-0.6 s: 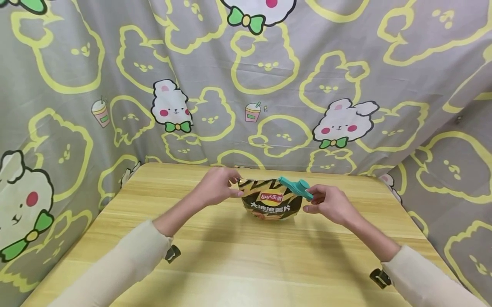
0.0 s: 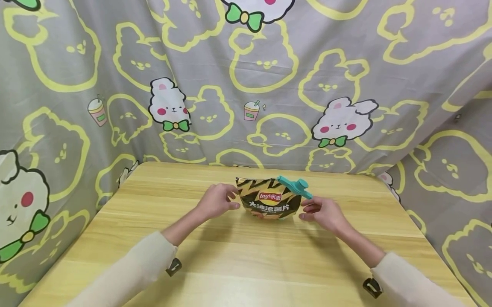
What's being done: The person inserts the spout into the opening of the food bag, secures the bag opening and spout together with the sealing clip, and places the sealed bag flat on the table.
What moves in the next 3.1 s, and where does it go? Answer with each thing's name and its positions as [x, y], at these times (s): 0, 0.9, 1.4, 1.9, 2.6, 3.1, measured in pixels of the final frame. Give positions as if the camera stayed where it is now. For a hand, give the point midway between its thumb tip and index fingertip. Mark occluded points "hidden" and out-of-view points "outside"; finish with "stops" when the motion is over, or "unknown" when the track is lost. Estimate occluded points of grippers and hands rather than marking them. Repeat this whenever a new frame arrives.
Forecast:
teal sealing clip with spout: [296, 186] [297, 187] [296, 184] [295, 170] [291, 166] [288, 172]
right hand: [301, 212] [294, 214] [294, 211] [294, 206] stops

